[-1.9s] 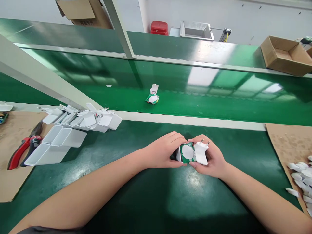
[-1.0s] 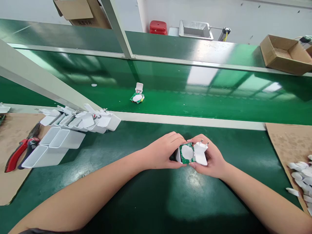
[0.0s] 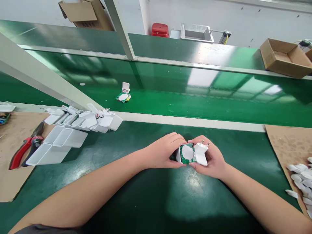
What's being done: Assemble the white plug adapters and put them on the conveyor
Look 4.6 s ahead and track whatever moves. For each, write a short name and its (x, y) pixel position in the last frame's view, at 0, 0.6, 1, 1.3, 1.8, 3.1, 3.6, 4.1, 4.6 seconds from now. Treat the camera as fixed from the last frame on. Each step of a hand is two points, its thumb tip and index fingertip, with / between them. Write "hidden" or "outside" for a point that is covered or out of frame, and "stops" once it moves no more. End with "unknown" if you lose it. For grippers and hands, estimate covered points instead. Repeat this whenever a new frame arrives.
white adapter housing: (178, 155) (179, 156) (178, 157) (178, 157) (178, 157) (179, 158) (179, 159) (179, 158) (180, 147)
green circuit board with white plug cap: (195, 153) (197, 156) (195, 160) (194, 160) (193, 161) (193, 164) (193, 165) (188, 163) (178, 150)
left hand: (185, 167)/(191, 148) (181, 162)/(190, 150) (180, 162)/(190, 150) (180, 162)/(190, 150) (181, 162)/(190, 151) (180, 161)/(191, 151) (181, 163)/(191, 152) (185, 168)/(189, 153) (186, 161)/(189, 140)

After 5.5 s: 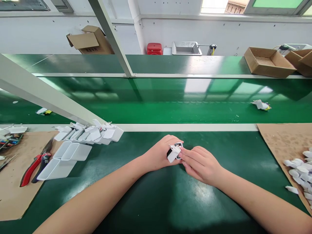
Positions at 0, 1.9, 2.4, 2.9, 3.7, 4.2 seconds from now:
white adapter housing: (177, 150) outside outside hidden (110, 167) (151, 140)
green circuit board with white plug cap: (175, 152) outside outside hidden (70, 200) (137, 132)
red and black pliers: (40, 161) (40, 161) hidden hidden (178, 149) (184, 162)
left hand: (183, 163)/(184, 147) outside outside unknown
right hand: (187, 164)/(178, 158) (97, 200)/(99, 198) unknown

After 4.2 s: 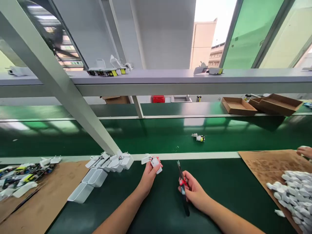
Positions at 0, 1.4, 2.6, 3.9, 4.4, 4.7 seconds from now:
white adapter housing: (156, 165) (166, 183) (155, 172) (159, 182) (161, 180) (162, 181)
green circuit board with white plug cap: (147, 159) (163, 185) (171, 179) (174, 172) (173, 174) (179, 174)
red and black pliers: (183, 187) (182, 210) (187, 209) (184, 176) (184, 176) hidden
left hand: (160, 164)/(158, 159) (171, 189)/(169, 178) (157, 175)/(158, 172) (172, 187)/(165, 175) (172, 186)/(165, 173) (170, 185)/(166, 176)
right hand: (178, 189)/(182, 183) (177, 224)/(183, 219) (181, 218)/(183, 211) (175, 189)/(175, 173) (173, 181)/(171, 169) (178, 180)/(177, 166)

